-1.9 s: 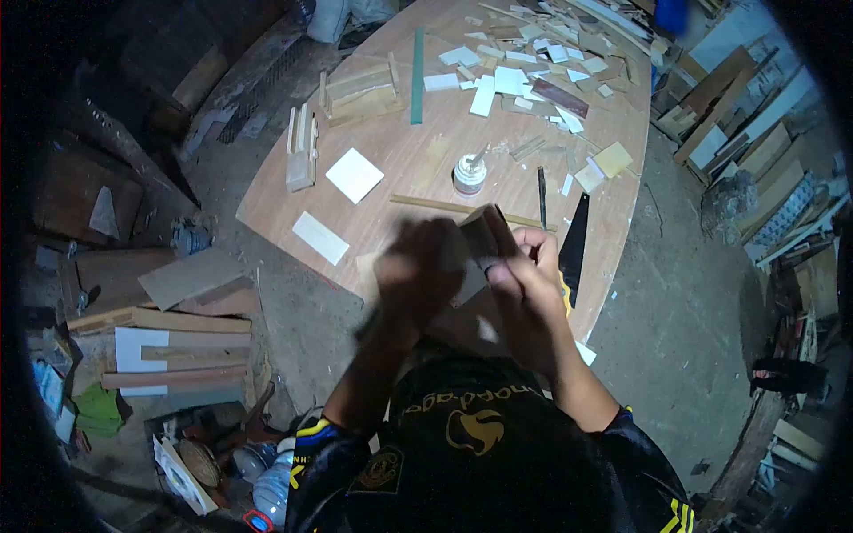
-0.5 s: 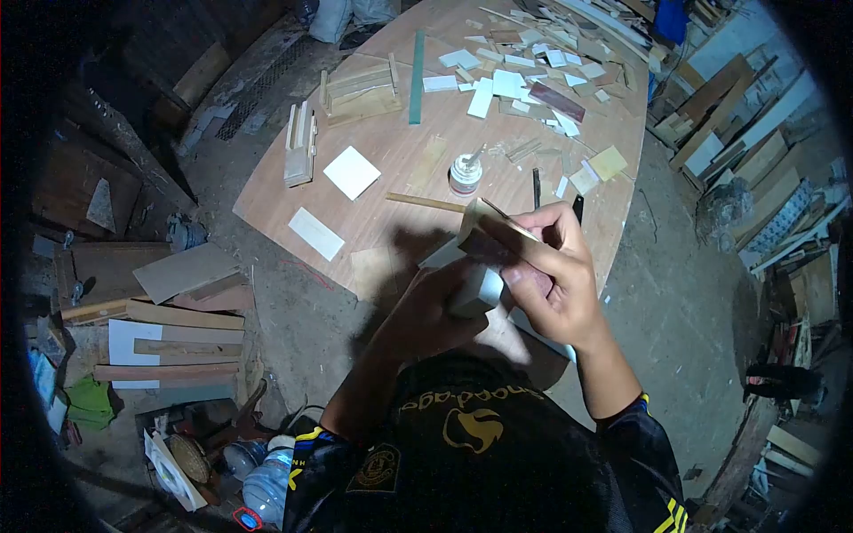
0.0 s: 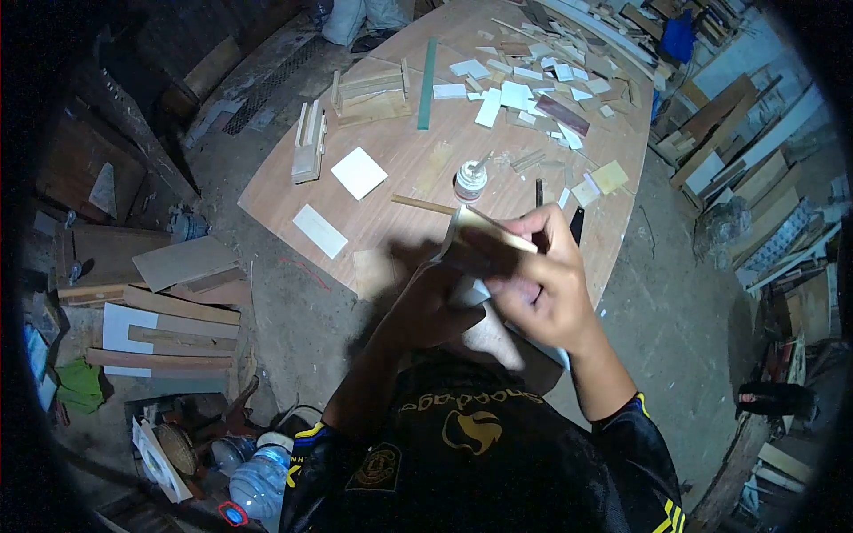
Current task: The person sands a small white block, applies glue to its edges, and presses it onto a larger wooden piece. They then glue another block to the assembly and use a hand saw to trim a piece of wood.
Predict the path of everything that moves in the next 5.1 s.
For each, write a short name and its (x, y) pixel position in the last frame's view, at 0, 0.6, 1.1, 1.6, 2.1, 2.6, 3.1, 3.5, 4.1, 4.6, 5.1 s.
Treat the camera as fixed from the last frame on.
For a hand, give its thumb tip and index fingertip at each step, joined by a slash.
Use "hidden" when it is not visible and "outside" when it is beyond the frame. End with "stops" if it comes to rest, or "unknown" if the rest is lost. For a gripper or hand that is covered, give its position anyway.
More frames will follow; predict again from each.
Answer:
small white rectangular block: (471, 292) (467, 279) (458, 307) (461, 289) (457, 294) hidden hidden hidden (435, 293) (403, 294) (391, 297)
wooden sanding block with reddish sandpaper: (486, 245) (577, 187) (491, 244) (488, 235) (478, 240) (468, 261) (468, 268) (463, 281) (564, 224) (516, 281) (511, 281)
left hand: (485, 312)/(494, 270) (476, 321)/(480, 310) (417, 252)/(484, 271) (481, 304)/(475, 261) (474, 296)/(477, 258) (482, 303)/(486, 268) (482, 308)/(486, 281) (486, 299)/(489, 266) (463, 319)/(457, 306) (404, 271)/(429, 275) (388, 271)/(412, 269)
right hand: (488, 292)/(499, 276) (572, 230)/(577, 179) (473, 301)/(484, 258) (489, 288)/(482, 267) (470, 290)/(495, 280) (484, 311)/(492, 292) (494, 307)/(488, 274) (491, 300)/(500, 235) (587, 220)/(572, 196) (514, 286)/(524, 272) (510, 287)/(513, 273)

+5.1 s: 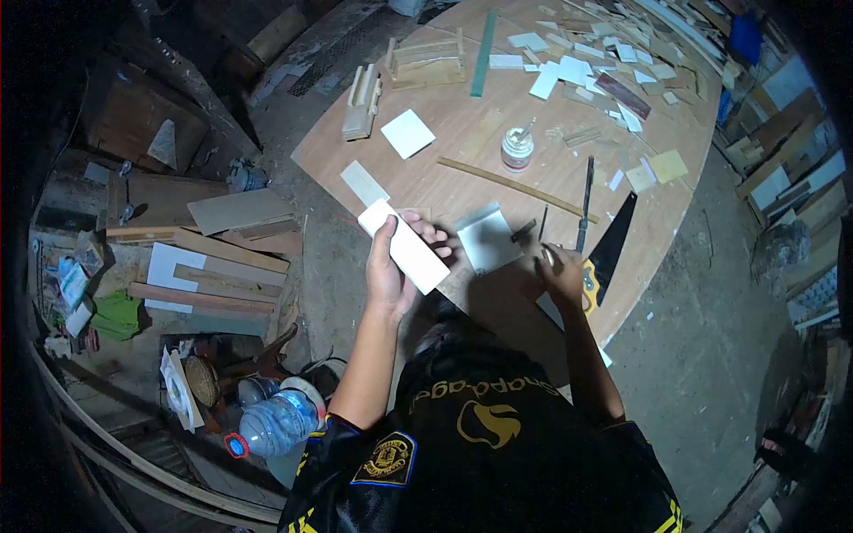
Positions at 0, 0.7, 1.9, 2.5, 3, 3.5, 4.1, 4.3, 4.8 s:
small white rectangular block: (404, 247) (486, 265) (511, 275) (507, 276) (504, 271) (500, 269) stops
left hand: (393, 215)/(421, 217) (437, 266)/(447, 266) (453, 264)/(457, 256) (469, 283)/(469, 274) (474, 280)/(471, 270) (477, 285)/(476, 270) (478, 279)/(476, 269) (481, 279)/(478, 269) (486, 280)/(480, 271)
right hand: (541, 261)/(547, 246) (491, 289)/(494, 278) (496, 271)/(499, 284) (527, 292)/(532, 290) (523, 271)/(532, 251) (526, 257)/(525, 242) stops

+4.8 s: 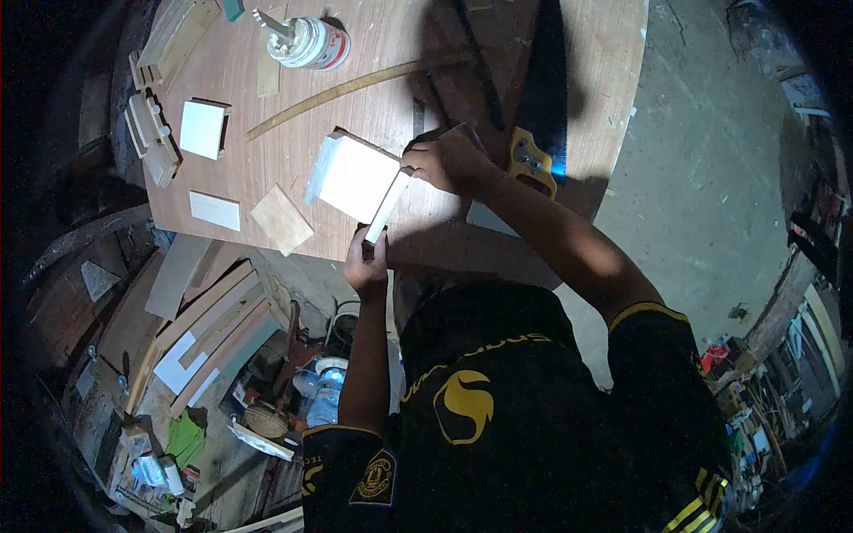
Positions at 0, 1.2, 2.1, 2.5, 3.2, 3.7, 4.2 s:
small white rectangular block: (388, 205) (389, 204) (390, 202) (389, 201) (374, 233) (284, 240) (216, 223)
left hand: (386, 234)/(372, 227) (383, 233)/(369, 226) (379, 234)/(370, 228) (381, 232)/(370, 228) (383, 294)/(381, 262) (247, 216)/(287, 234) (167, 198)/(194, 214)
right hand: (413, 174)/(407, 165) (412, 172)/(407, 162) (417, 171)/(405, 161) (417, 171)/(405, 160) (377, 229)/(372, 187) (258, 228)/(253, 203) (267, 37)/(304, 4)

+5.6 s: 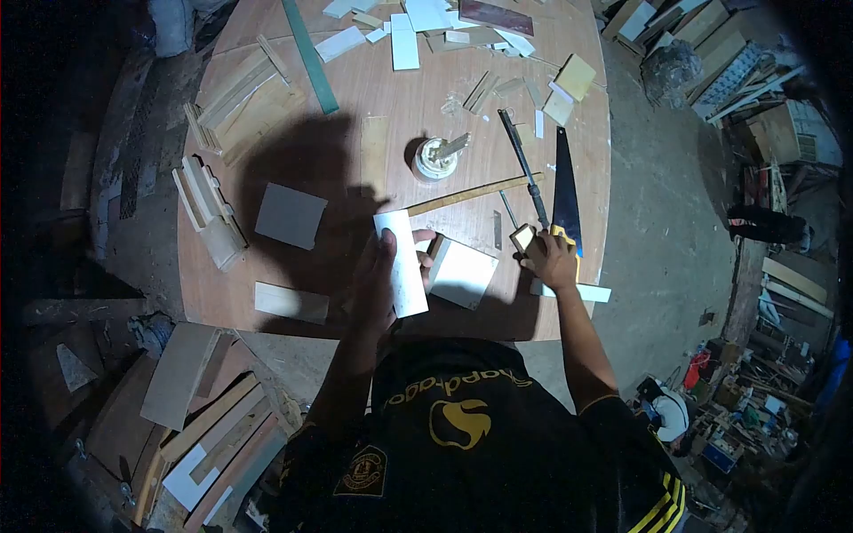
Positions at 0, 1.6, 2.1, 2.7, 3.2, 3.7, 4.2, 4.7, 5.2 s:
small white rectangular block: (401, 263) (459, 325) (438, 296) (411, 271) (395, 262) (381, 253) (376, 263) (428, 314) (480, 411)
wooden sanding block with reddish sandpaper: (525, 240) (478, 251) (501, 205) (516, 226) (516, 232) stops
glue-coated applicator stick: (452, 147) (452, 147) (452, 147) (452, 147) (451, 147) (448, 142) (501, 188) (549, 342) (570, 435)
left hand: (384, 229)/(409, 223) (458, 260)/(503, 282) (440, 253)/(450, 285) (425, 257)/(424, 246) (399, 234)/(388, 219) (382, 228)/(375, 212) (356, 229)/(378, 236) (395, 275)/(426, 272) (454, 406)/(486, 384)
right hand: (525, 264)/(542, 231) (477, 302)/(486, 272) (511, 233)/(520, 202) (519, 243)/(528, 218) (445, 145)/(452, 132) (458, 131)/(473, 141) (603, 177)/(575, 175) (649, 339)/(625, 328) (633, 413)/(628, 387)

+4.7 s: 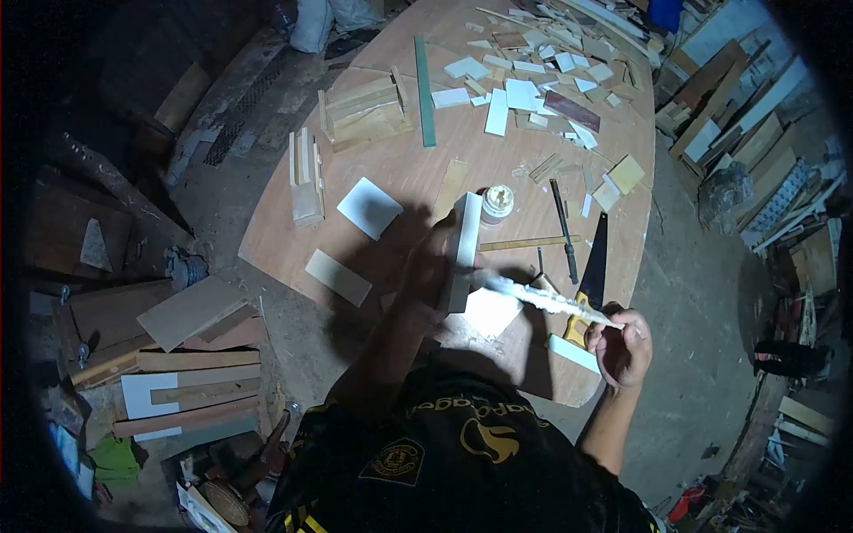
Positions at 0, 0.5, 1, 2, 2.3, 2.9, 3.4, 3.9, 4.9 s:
small white rectangular block: (464, 251) (478, 328) (474, 348) (495, 326) (495, 321) (498, 312) (495, 315) (495, 315) (501, 340)
glue-coated applicator stick: (546, 300) (554, 407) (554, 409) (564, 398) (576, 361) (557, 371) (558, 339) (549, 376) (553, 343)
left hand: (453, 210)/(472, 222) (463, 293)/(490, 300) (453, 317)/(478, 327) (476, 294)/(500, 286) (473, 290)/(505, 282) (501, 318)/(503, 283) (477, 283)/(498, 288) (480, 298)/(501, 291) (499, 320)/(519, 302)
right hand: (633, 329)/(613, 317) (614, 402)/(611, 369) (606, 392)/(606, 369) (613, 373)/(610, 353) (616, 352)/(616, 333) (612, 352)/(607, 334) (610, 339)/(609, 319) (605, 351)/(602, 331) (608, 337)/(606, 318)

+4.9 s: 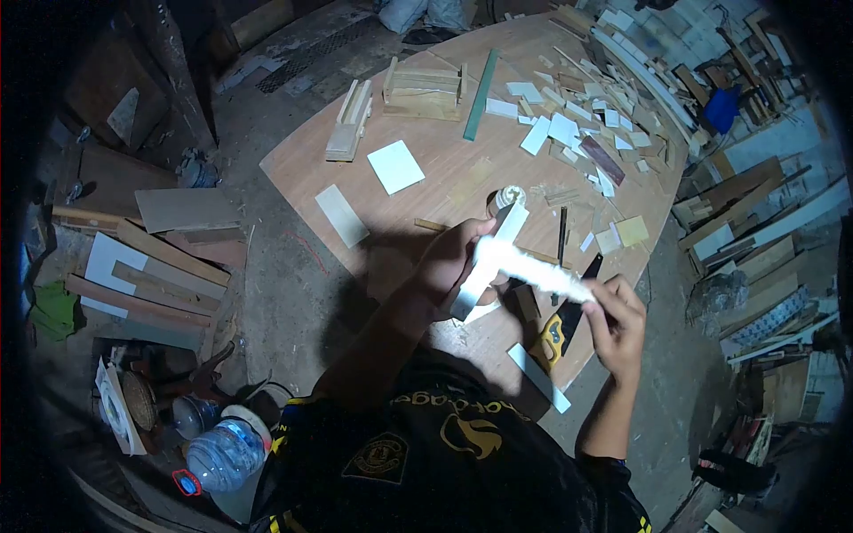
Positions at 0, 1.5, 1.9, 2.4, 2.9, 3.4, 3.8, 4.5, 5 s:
small white rectangular block: (486, 265) (482, 267) (484, 265) (485, 258) (478, 234) (461, 221) (469, 212) (468, 232) (435, 241)
glue-coated applicator stick: (536, 272) (564, 240) (563, 232) (575, 237) (569, 218) (540, 197) (522, 194) (517, 193) (525, 192)
left hand: (492, 240)/(512, 239) (480, 220)/(501, 242) (486, 221)/(498, 238) (496, 217)/(505, 239) (480, 201)/(490, 215) (453, 192)/(460, 196) (465, 189)/(459, 190) (469, 208)/(463, 207) (436, 214)/(435, 214)
right hand: (584, 307)/(585, 286) (606, 285)/(610, 266) (604, 281)/(608, 261) (611, 283)/(614, 265) (597, 252)/(599, 240) (566, 200)/(567, 199) (531, 181)/(535, 183) (519, 188)/(523, 178) (542, 257)/(544, 254)

